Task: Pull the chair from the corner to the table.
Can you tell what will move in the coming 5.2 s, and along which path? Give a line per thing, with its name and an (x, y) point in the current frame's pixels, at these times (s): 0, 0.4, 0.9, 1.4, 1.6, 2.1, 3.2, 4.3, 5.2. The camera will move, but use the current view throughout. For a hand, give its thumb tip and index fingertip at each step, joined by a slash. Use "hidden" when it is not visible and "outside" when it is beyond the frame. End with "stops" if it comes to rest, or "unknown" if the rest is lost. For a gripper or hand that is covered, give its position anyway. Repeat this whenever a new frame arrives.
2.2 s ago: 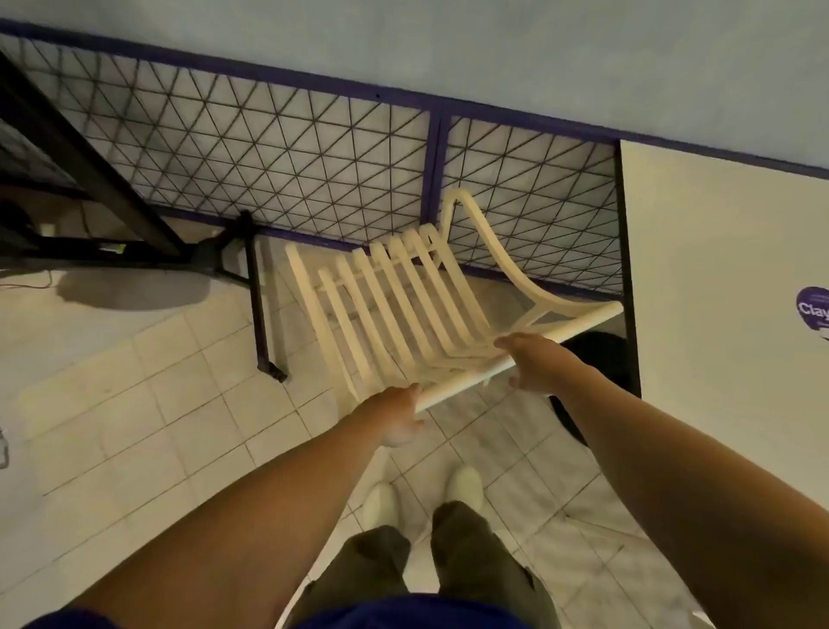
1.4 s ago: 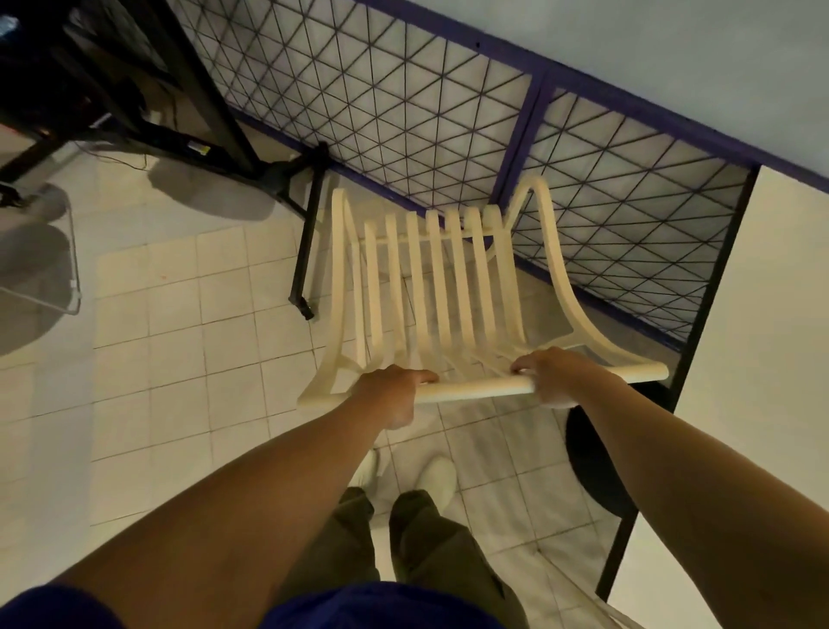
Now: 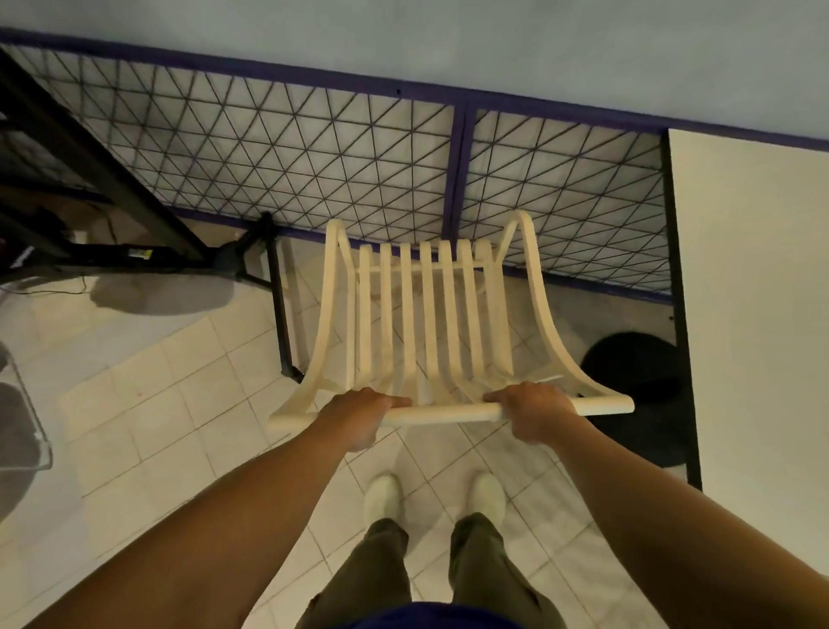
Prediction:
cream slatted armchair: (431, 333) (417, 337) (414, 341) (427, 341) (430, 340) (416, 338) (423, 341) (442, 348) (430, 331)
left hand: (364, 424)/(412, 394) (337, 416)/(391, 395) (333, 416)/(385, 396) (334, 420)/(380, 393) (331, 419)/(380, 393) (329, 416)/(382, 394) (308, 353)/(361, 362) (317, 343)/(365, 353) (319, 332)/(367, 348)
right hand: (516, 419)/(483, 393) (485, 437)/(461, 408) (480, 443)/(453, 414) (503, 449)/(468, 408) (505, 447)/(469, 406) (502, 451)/(486, 430) (436, 465)/(437, 450) (417, 470)/(423, 437) (418, 462)/(418, 435)

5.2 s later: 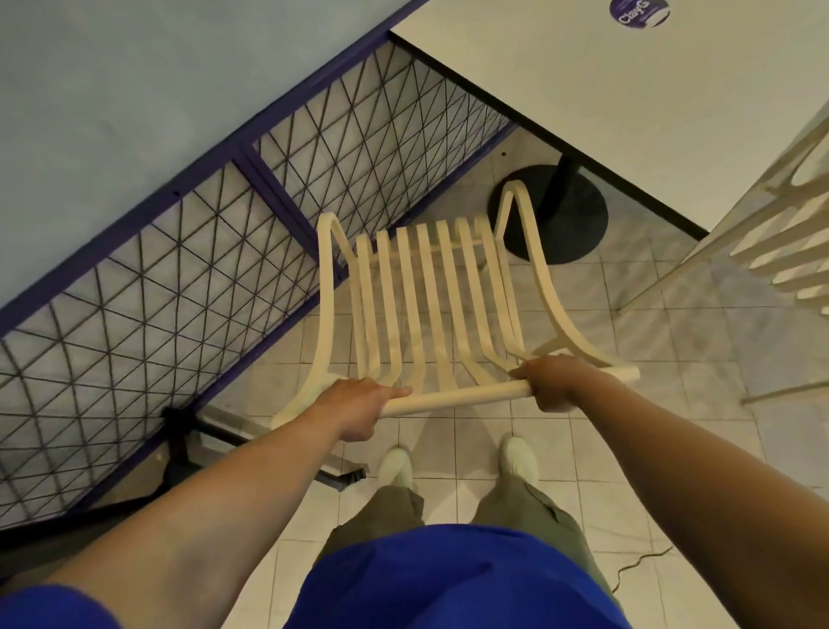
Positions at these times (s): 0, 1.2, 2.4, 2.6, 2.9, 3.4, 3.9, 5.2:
cream slatted armchair: (435, 315) (444, 305) (422, 309) (413, 312) (409, 309) (402, 313) (401, 313) (386, 325)
left hand: (368, 414)/(411, 380) (315, 343)/(362, 340) (266, 322)/(322, 328) (254, 317)/(307, 324) (239, 314)/(295, 321) (239, 325)/(287, 321) (239, 311)/(287, 316) (227, 369)/(261, 339)
right hand: (540, 396)/(513, 384) (457, 417)/(453, 400) (400, 433)/(389, 392) (379, 429)/(372, 391) (362, 430)/(357, 392) (346, 429)/(342, 390) (349, 433)/(342, 388) (307, 446)/(319, 415)

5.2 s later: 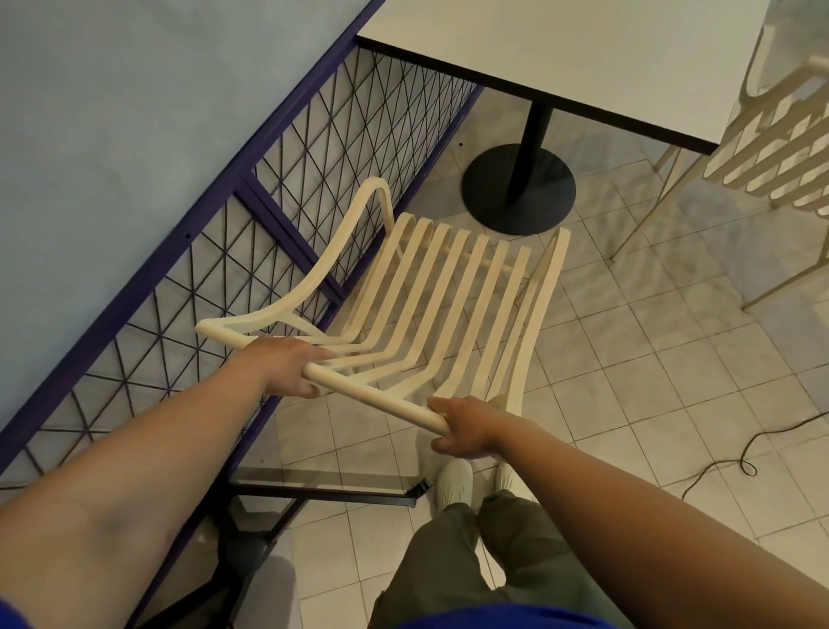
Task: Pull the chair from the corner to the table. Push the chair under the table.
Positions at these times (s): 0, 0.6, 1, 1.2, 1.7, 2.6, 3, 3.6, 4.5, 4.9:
cream slatted armchair: (418, 324) (418, 328) (411, 329) (412, 329) outside stops
cream slatted armchair: (784, 149) (784, 149) (784, 149) (784, 149) (784, 149) (784, 149) (784, 149) (784, 149) (784, 149) (785, 167)
left hand: (317, 393)/(336, 356) (293, 378)/(340, 377) (274, 375)/(330, 368) (302, 392)/(332, 369) (373, 405)/(370, 369) (650, 471)/(632, 434) (824, 486)/(788, 448) outside outside outside
right hand: (431, 443)/(426, 412) (443, 446)/(424, 415) (426, 450)/(409, 422) (420, 451)/(414, 421) (440, 433)/(448, 392) (698, 476)/(702, 444) outside outside outside outside

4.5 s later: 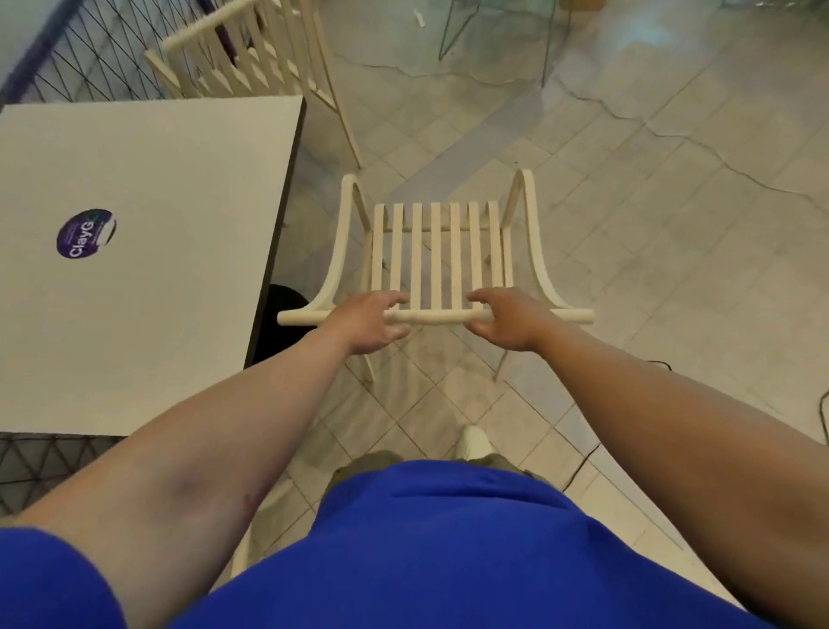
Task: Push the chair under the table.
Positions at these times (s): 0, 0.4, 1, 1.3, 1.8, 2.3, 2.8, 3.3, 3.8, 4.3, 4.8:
cream slatted armchair: (437, 266) (437, 278) (437, 287) (438, 286) (430, 283) (433, 287) (432, 288) (433, 285) (428, 284) stops
left hand: (412, 327)/(407, 298) (391, 335)/(406, 308) (363, 325)/(406, 308) (368, 328)/(412, 309) (423, 338)/(452, 303) (472, 341)/(485, 301) (472, 346)/(485, 304) (472, 338)/(487, 300) (496, 317)/(500, 280) (516, 309)/(510, 275) (513, 314)/(509, 277)
right hand: (466, 322)/(470, 296) (487, 332)/(471, 314) (500, 328)/(466, 308) (510, 324)/(472, 305) (549, 284)/(507, 279) (576, 266)/(529, 267) (576, 265)/(530, 267) (586, 258)/(532, 267) (583, 224)/(536, 241) (581, 210)/(537, 229) (580, 210)/(536, 229)

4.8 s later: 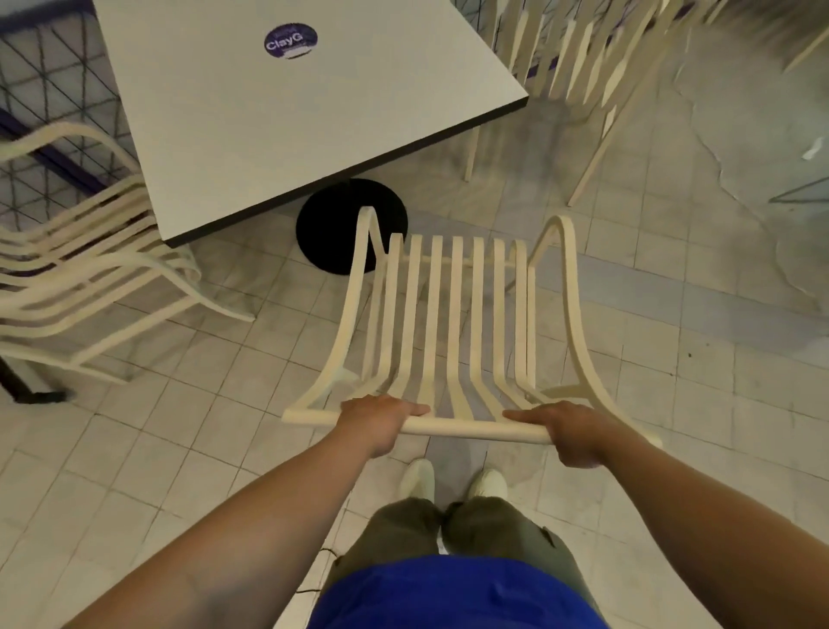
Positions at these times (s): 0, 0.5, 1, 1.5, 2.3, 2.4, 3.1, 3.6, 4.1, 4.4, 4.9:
cream slatted armchair: (453, 331) (440, 335) (487, 326) (498, 330) (466, 344) (460, 348) (456, 355) (463, 349) (445, 331) (435, 310) (431, 307)
left hand: (380, 423)/(428, 401) (391, 447)/(435, 411) (453, 451)/(481, 403) (469, 465)/(492, 411) (433, 494)/(462, 432) (427, 501)/(456, 437) (434, 501)/(456, 438) (421, 493)/(457, 434) (408, 463)/(443, 411) (430, 419)/(430, 387) (433, 415)/(426, 386)
right hand: (556, 446)/(504, 404) (568, 427)/(510, 400) (612, 392)/(550, 377) (626, 391)/(560, 378) (611, 394)/(549, 384) (603, 397)/(543, 388) (590, 417)/(545, 396) (595, 407)/(540, 393) (578, 384)/(543, 377) (544, 365)/(532, 357) (533, 367)/(526, 353)

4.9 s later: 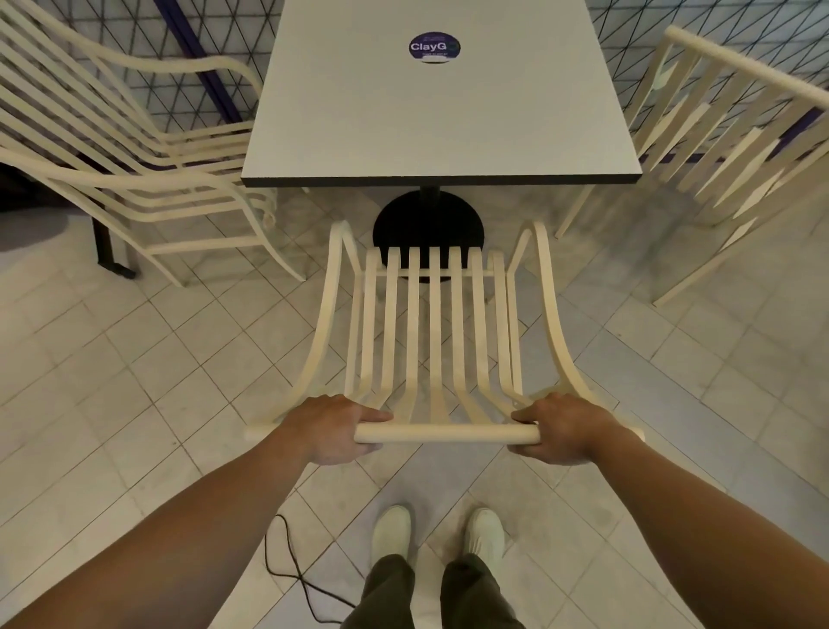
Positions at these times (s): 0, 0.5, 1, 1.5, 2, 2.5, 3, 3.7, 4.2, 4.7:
cream slatted armchair: (435, 337) (435, 347) (431, 380) (429, 385) (428, 367) (427, 384) (426, 390) (430, 378) (428, 381) (427, 388)
left hand: (384, 443)/(395, 411) (351, 453)/(393, 423) (377, 514)/(389, 464) (386, 525)/(390, 469) (382, 491)/(388, 444) (382, 518)/(389, 466) (381, 528)/(386, 472) (386, 503)/(392, 456) (388, 508)/(389, 464) (367, 515)/(372, 465)
right hand: (509, 447)/(512, 429) (531, 457)/(511, 433) (509, 509)/(512, 479) (509, 529)/(509, 482) (501, 492)/(500, 452) (501, 525)/(504, 478) (494, 524)/(507, 487) (494, 502)/(509, 474) (494, 504)/(510, 479) (493, 513)/(513, 483)

